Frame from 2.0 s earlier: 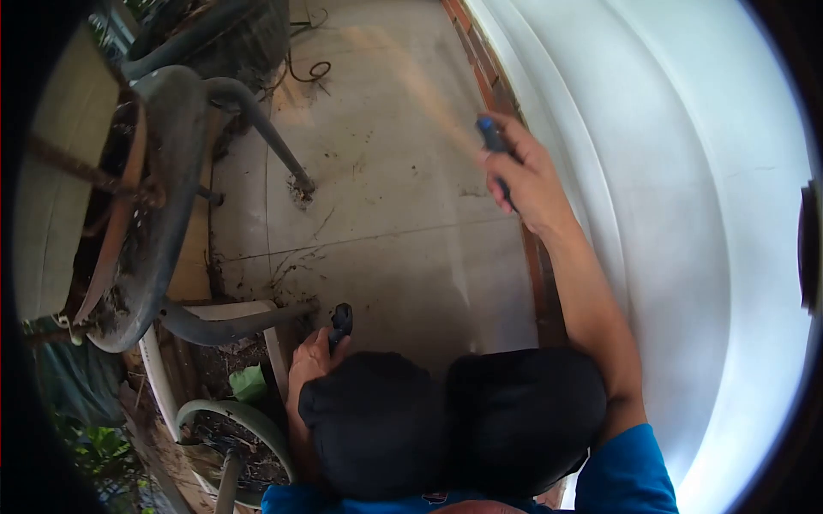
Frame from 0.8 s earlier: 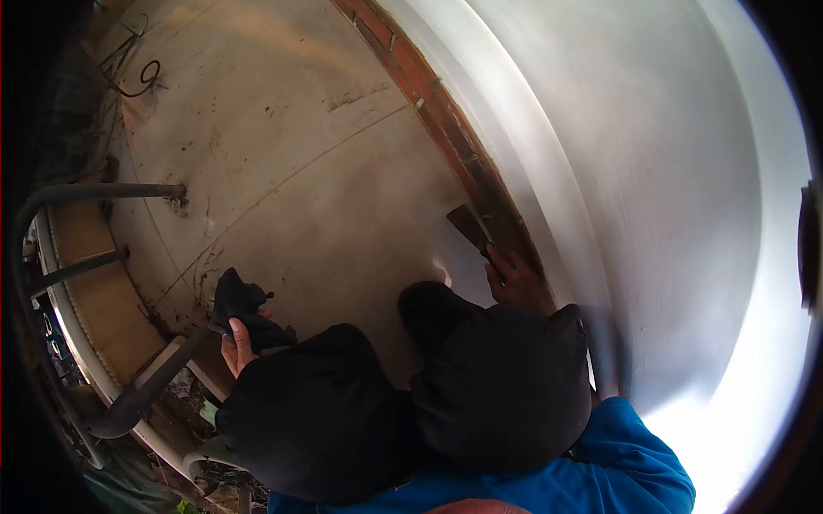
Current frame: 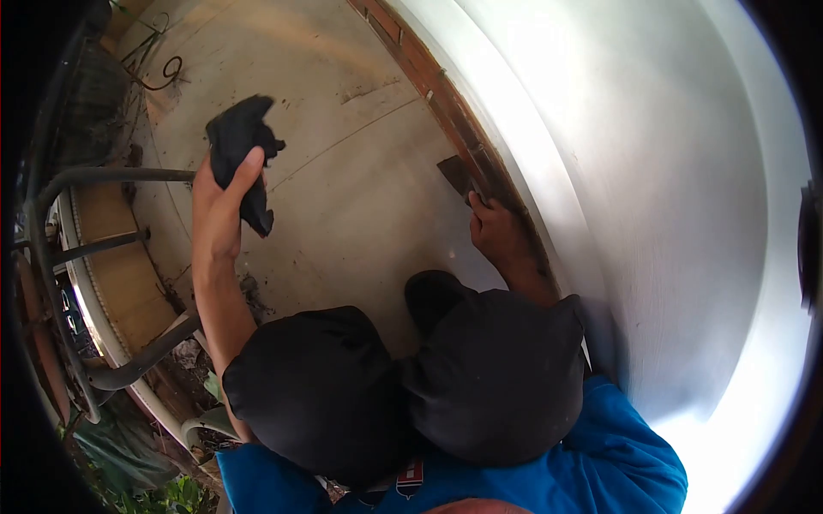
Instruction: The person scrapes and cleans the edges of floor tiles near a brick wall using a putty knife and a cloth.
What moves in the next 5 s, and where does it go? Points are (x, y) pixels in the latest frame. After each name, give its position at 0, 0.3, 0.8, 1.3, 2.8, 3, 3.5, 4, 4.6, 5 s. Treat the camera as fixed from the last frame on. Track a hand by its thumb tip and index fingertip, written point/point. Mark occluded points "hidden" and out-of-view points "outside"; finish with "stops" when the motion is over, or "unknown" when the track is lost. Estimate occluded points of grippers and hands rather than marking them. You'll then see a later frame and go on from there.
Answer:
putty knife with blue and black handle: (467, 190) (465, 192) (454, 181) (414, 126) (369, 98) (376, 136) (413, 140) (421, 135) (400, 110) (379, 102)
dark cloth rag: (247, 154) (234, 39) (283, 59) (342, 134) (302, 67) (290, 74) (286, 73) (293, 81) stops
left hand: (252, 145)/(253, 144) (262, 21)/(250, 25) (290, 73)/(284, 58) (348, 139)/(335, 125) (294, 49)/(292, 51) (283, 52)/(282, 53) (281, 57)/(279, 58) (292, 68)/(292, 67) stops
right hand: (474, 218)/(472, 196) (473, 219)/(470, 196) (461, 206)/(459, 184) (419, 138)/(419, 129) (379, 120)/(377, 107) (385, 153)/(383, 140) (416, 161)/(415, 144) (428, 150)/(428, 140) (406, 126)/(401, 110) (388, 122)/(387, 109)

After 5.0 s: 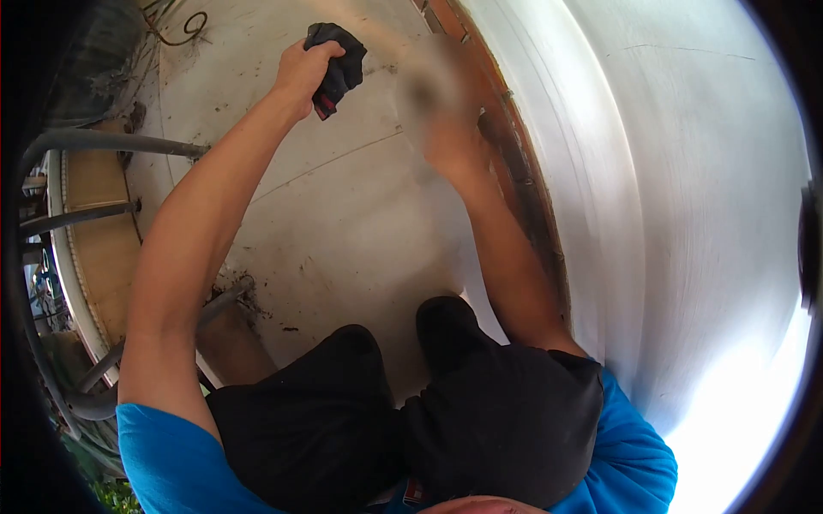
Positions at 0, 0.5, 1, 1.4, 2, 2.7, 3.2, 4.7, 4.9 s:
putty knife with blue and black handle: (428, 109) (481, 187) (452, 183) (478, 215) (496, 249) (483, 209) (491, 278) (506, 259) (497, 274)
dark cloth rag: (337, 68) (343, 76) (342, 79) (355, 91) (372, 114) (396, 111) (477, 218) (438, 94) (451, 221)
left hand: (340, 48)/(339, 48) (348, 57)/(346, 57) (347, 60)/(343, 59) (362, 73)/(359, 71) (382, 99)/(379, 96) (400, 96)/(400, 93) (464, 226)/(485, 225) (422, 105)/(436, 92) (438, 222)/(444, 216)
right hand: (435, 134)/(434, 119) (483, 212)/(484, 188) (459, 214)/(459, 184) (487, 249)/(495, 223) (499, 278)/(510, 251) (484, 241)/(494, 211) (491, 300)/(503, 275) (493, 291)/(507, 263) (502, 310)/(501, 285)

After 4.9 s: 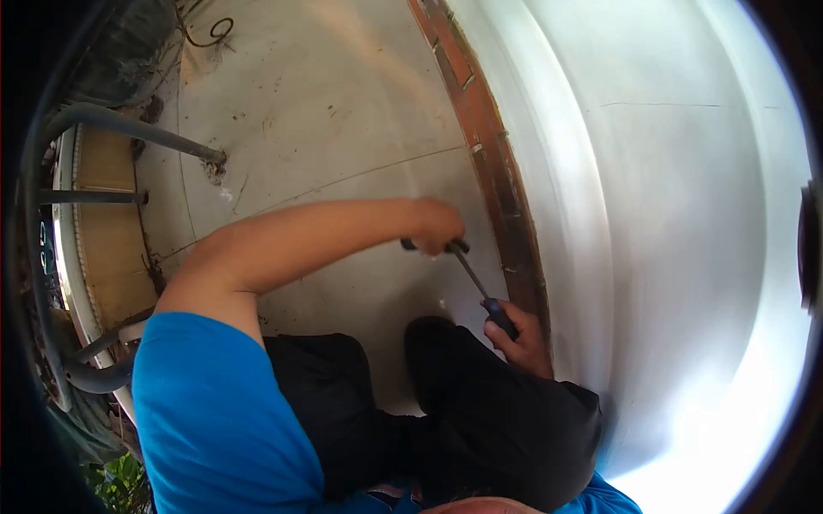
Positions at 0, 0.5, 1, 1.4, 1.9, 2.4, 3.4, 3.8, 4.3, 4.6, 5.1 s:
putty knife with blue and black handle: (484, 294) (663, 315) (651, 318) (611, 309) hidden hidden hidden hidden hidden hidden hidden
dark cloth rag: (444, 245) (394, 249) (383, 251) (395, 336) outside hidden hidden hidden hidden hidden hidden
left hand: (432, 246)/(438, 240) (408, 256)/(407, 246) (391, 251)/(394, 246) (412, 328)/(399, 319) outside/(481, 488) unknown
right hand: (486, 325)/(487, 304) (622, 376)/(650, 316) (623, 359)/(661, 318) (611, 358)/(637, 332) unknown

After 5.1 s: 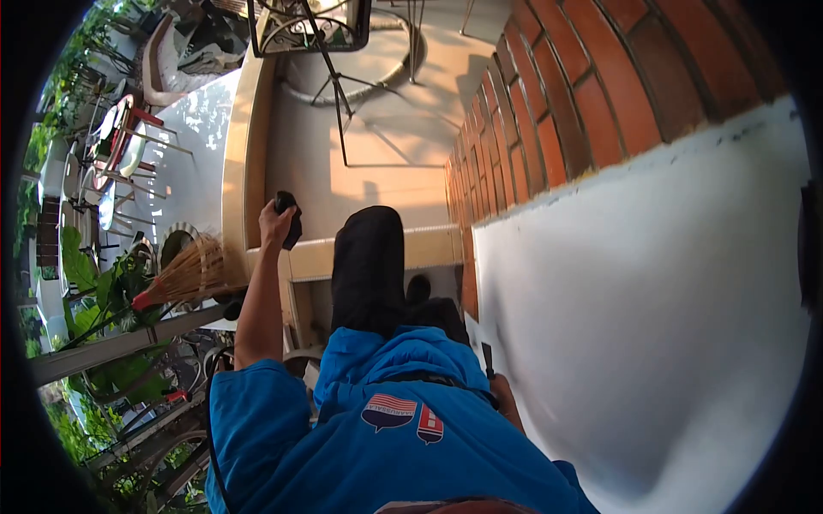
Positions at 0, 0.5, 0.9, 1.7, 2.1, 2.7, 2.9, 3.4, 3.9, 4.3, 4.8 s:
putty knife with blue and black handle: (490, 366) (458, 328) (423, 286) (386, 242) (369, 232) (305, 219) (302, 220) (317, 251) (340, 243) (366, 223) (377, 230)
dark cloth rag: (289, 218) (236, 160) (267, 111) (363, 67) (379, 66) (415, 90) (423, 103) (426, 139) (424, 186) (415, 196) (397, 207)
left hand: (293, 207)/(288, 205) (243, 151)/(244, 155) (276, 112)/(275, 112) (361, 72)/(366, 72) (381, 72)/(384, 72) (413, 97)/(419, 98) (419, 109)/(425, 111) (426, 147)/(434, 150) (425, 192)/(429, 197) (414, 200)/(416, 204) (397, 213)/(399, 214)
right hand: (480, 380)/(485, 382) (454, 347)/(456, 357) (402, 289)/(401, 299) (366, 243)/(367, 249) (357, 221)/(345, 223) (295, 202)/(292, 203) (292, 204)/(291, 207) (308, 233)/(305, 234) (337, 225)/(332, 230) (362, 212)/(360, 221) (375, 220)/(370, 226)

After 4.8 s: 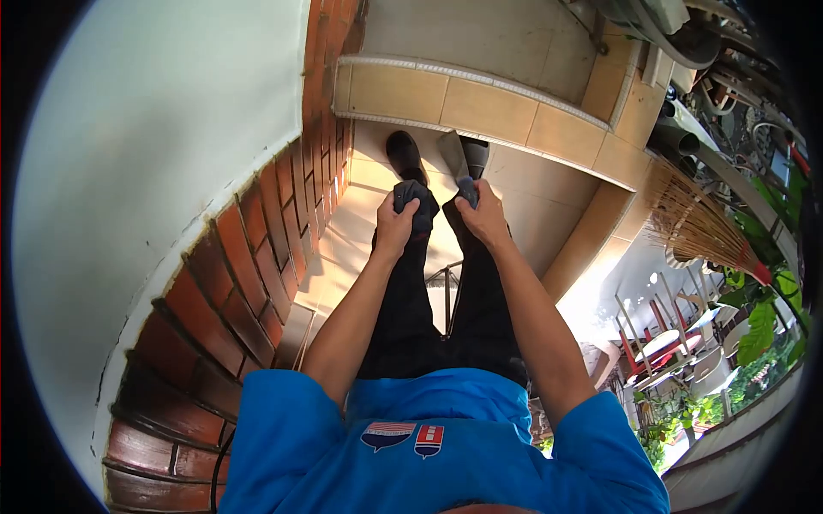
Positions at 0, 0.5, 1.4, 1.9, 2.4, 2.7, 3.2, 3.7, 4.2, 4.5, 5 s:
putty knife with blue and black handle: (462, 176) (595, 257) (631, 361) (631, 387) (612, 403) (593, 433) (594, 433) (586, 432) (588, 431) (586, 428) (589, 422)
dark cloth rag: (415, 208) (592, 226) (353, 509) outside (316, 477) (347, 471) hidden hidden hidden hidden hidden
left hand: (417, 199)/(415, 192) (594, 249)/(595, 194) outside/(346, 502) outside (344, 481)/(330, 471) (360, 482)/(358, 468) (387, 479)/(381, 466) (388, 485)/(385, 472) (387, 489)/(384, 476) stops
right hand: (459, 199)/(472, 185) (572, 294)/(579, 286) (592, 386)/(595, 372) (588, 413)/(589, 400) (580, 418)/(577, 413) (557, 453)/(558, 452) (551, 467)/(554, 465) (547, 472)/(549, 470) (544, 475)/(547, 473) (543, 478)/(546, 476) (539, 482)/(545, 480)

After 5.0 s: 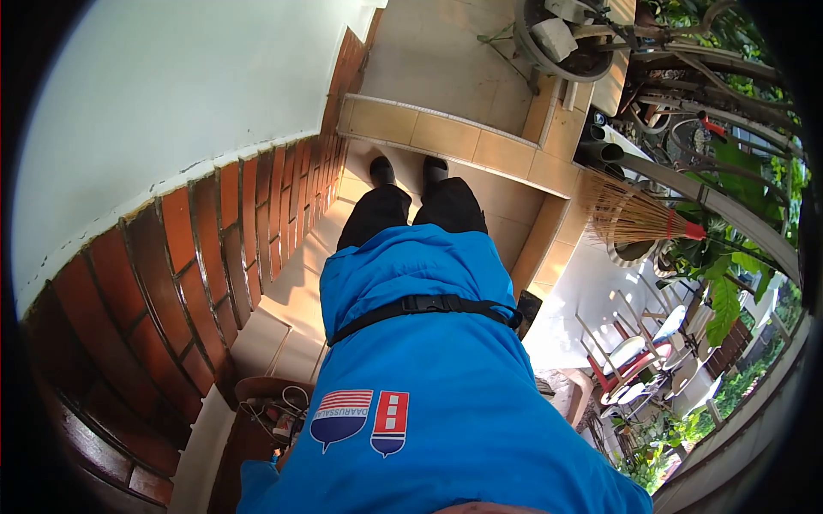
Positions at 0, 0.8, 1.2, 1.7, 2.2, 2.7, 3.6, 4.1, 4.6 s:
putty knife with blue and black handle: (527, 311) (510, 340) (523, 202) (583, 123) (577, 107) (581, 119) (422, 142) (407, 130) (394, 128)
dark cloth rag: hidden hidden (297, 337) (314, 272) (326, 260) (347, 244) (396, 176) stops
left hand: (352, 396)/(351, 384) (332, 431)/(336, 420) (307, 338)/(308, 332) (329, 275)/(326, 273) (342, 262)/(338, 261) (365, 247)/(361, 245) (405, 171)/(403, 172) (402, 164)/(401, 167) (397, 159)/(396, 162)
right hand: (499, 383)/(504, 383) (502, 398)/(507, 397) (521, 216)/(511, 221) (583, 113)/(581, 107) (591, 108)/(576, 91) (586, 143)/(562, 112) (426, 151)/(422, 143) (413, 143)/(409, 132) (402, 142)/(396, 129)

